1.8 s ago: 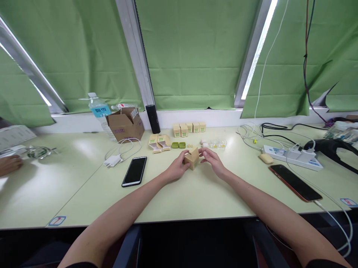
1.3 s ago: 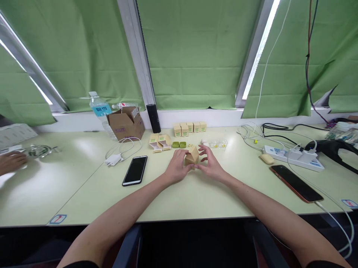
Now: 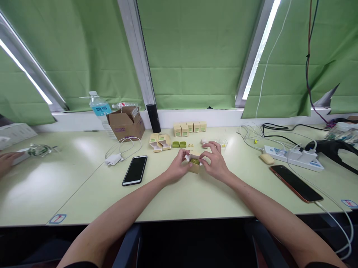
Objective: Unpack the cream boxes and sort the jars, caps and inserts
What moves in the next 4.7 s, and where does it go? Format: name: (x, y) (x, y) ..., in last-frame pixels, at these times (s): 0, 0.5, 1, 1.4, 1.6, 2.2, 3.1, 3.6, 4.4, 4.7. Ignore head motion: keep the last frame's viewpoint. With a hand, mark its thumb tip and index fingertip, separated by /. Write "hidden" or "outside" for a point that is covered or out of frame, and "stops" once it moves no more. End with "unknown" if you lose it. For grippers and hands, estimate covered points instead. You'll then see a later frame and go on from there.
cream cardboard box: (194, 165) (196, 161) (186, 155) (188, 153) (187, 154) (191, 156) (194, 159) (189, 152) (185, 154) (185, 152)
small green jar: (195, 162) (198, 163) (204, 152) (204, 157) (205, 157) (200, 173) (201, 176) (207, 166) (222, 153) (208, 159)
left hand: (193, 164)/(189, 157) (196, 170)/(193, 162) (184, 159)/(181, 149) (185, 158)/(180, 148) (185, 159)/(184, 150) (185, 162)/(189, 153) (188, 164)/(193, 154) (182, 159)/(185, 149) (183, 158)/(180, 147) (185, 156)/(178, 146)
right hand: (201, 159)/(200, 162) (199, 162)/(197, 165) (206, 148)/(208, 151) (203, 154)/(205, 156) (204, 151)/(206, 155) (198, 169)/(193, 174) (200, 171)/(192, 175) (205, 160)/(195, 160) (216, 141)/(216, 146) (203, 162)/(205, 155)

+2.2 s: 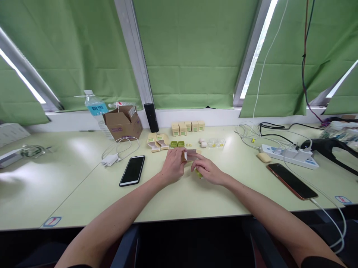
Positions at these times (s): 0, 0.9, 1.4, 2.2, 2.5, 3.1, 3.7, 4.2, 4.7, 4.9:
cream cardboard box: (189, 156) (193, 159) (187, 152) (183, 153) (183, 152) (185, 152) (191, 158) (198, 151) stops
small green jar: (199, 173) (200, 175) (205, 166) (220, 152) (206, 158) (203, 158) hidden hidden hidden hidden
left hand: (183, 162)/(187, 153) (186, 164)/(192, 154) (180, 158)/(183, 148) (181, 157)/(178, 146) (183, 155)/(176, 146) (185, 151)/(178, 147) (187, 153)/(191, 149) (191, 159)/(187, 148) (194, 162)/(188, 148) (194, 162)/(188, 149)
right hand: (197, 168)/(191, 173) (198, 170)/(190, 175) (203, 159)/(193, 159) (214, 140)/(214, 146) (201, 161)/(203, 154) (201, 159)/(201, 151) (198, 161)/(195, 147) (201, 153)/(200, 144) (199, 152)/(199, 148) (199, 153)/(198, 148)

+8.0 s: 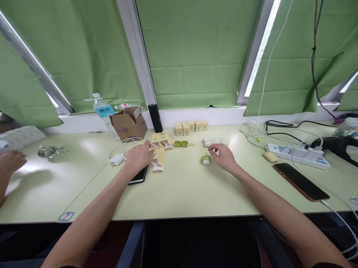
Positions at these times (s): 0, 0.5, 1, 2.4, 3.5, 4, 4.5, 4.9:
small green jar: (206, 159) (205, 158) (195, 161) (193, 159) (187, 154) (187, 155) (189, 155) (194, 157)
white rounded insert: (206, 162) (202, 164) (197, 165) (197, 159) (196, 139) stops
left hand: (152, 150)/(150, 148) (191, 159)/(194, 153) (198, 166)/(200, 159) (195, 161)/(197, 157) (189, 160)/(189, 152) (188, 160)/(189, 152) (190, 160)/(190, 150) (194, 161)/(191, 149)
right hand: (212, 152)/(209, 152) (206, 164)/(203, 157) (197, 161)/(198, 160) (197, 161)/(194, 158) (200, 141)/(198, 140) (201, 136)/(198, 134) (198, 161)/(194, 147) (196, 162)/(191, 152)

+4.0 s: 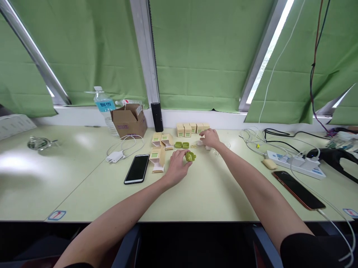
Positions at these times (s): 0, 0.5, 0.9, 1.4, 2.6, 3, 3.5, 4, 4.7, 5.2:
small green jar: (190, 156) (192, 157) (197, 159) (198, 162) (200, 161) (199, 162) (198, 163) (198, 163) (187, 157) (184, 161)
small gold ring: hidden hidden hidden hidden hidden hidden hidden hidden (206, 151) (194, 149)
left hand: (190, 162)/(191, 154) (192, 162)/(192, 151) (196, 164)/(194, 151) (196, 162)/(193, 161) (196, 164)/(194, 158) (197, 168)/(198, 157) (195, 168)/(197, 156) (197, 169)/(198, 159) (188, 162)/(187, 155) (184, 165)/(183, 160)
right hand: (202, 138)/(200, 137) (200, 163)/(197, 149) (198, 164)/(194, 154) (198, 167)/(194, 156) (198, 165)/(196, 159) (198, 166)/(195, 161) (198, 166)/(195, 163) (200, 167)/(194, 162) (207, 152)/(204, 153) (197, 149)/(196, 151)

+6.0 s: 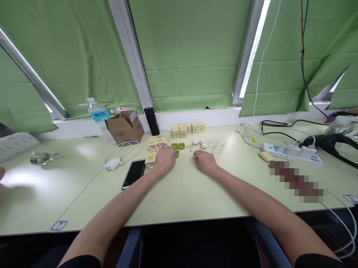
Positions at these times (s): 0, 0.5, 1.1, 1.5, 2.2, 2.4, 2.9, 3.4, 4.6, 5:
cream cardboard box: (201, 127) (201, 127) (201, 127) (201, 127) (201, 129) (200, 126) (194, 161) (195, 161) (189, 159) (188, 158)
left hand: (173, 155)/(174, 160) (173, 155)/(174, 157) (186, 171)/(187, 174) (183, 167)/(185, 169) (184, 167)/(187, 169) (181, 161)/(184, 156) (196, 168)/(193, 155) (189, 169)/(194, 158) (189, 162)/(185, 153) (184, 164)/(185, 150)
right hand: (197, 158)/(195, 157) (197, 158)/(195, 157) (204, 130)/(202, 126) (203, 130)/(200, 125) (204, 130)/(202, 124) (205, 131)/(199, 125) (202, 157)/(191, 150) (196, 164)/(191, 150) (204, 149)/(205, 147) (204, 157)/(201, 148)

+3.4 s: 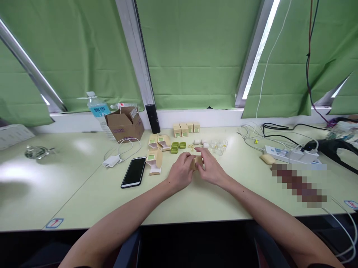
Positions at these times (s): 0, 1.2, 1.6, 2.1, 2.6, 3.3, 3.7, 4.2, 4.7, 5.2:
cream cardboard box: (197, 162) (191, 159) (190, 158) (193, 161) (194, 158) (195, 160) (184, 150) (187, 153) (197, 154) (199, 151)
small green jar: hidden hidden hidden hidden (193, 159) (200, 155) (204, 153) (200, 161) (200, 163) (200, 166)
left hand: (190, 169)/(195, 158) (190, 162)/(187, 153) (185, 163)/(186, 150) (191, 165)/(189, 158) (189, 166)/(193, 154) (187, 167)/(198, 155) (181, 159)/(182, 145) (186, 152)/(182, 144) (189, 155)/(190, 152) (195, 162)/(190, 148)
right hand: (197, 165)/(193, 150) (206, 150)/(207, 147) (205, 158)/(203, 149) (202, 161)/(198, 159) (199, 159)/(197, 160) (198, 158)/(198, 161) (206, 148)/(209, 151) (203, 154)/(201, 150) (201, 156)/(196, 150) (202, 153)/(199, 150)

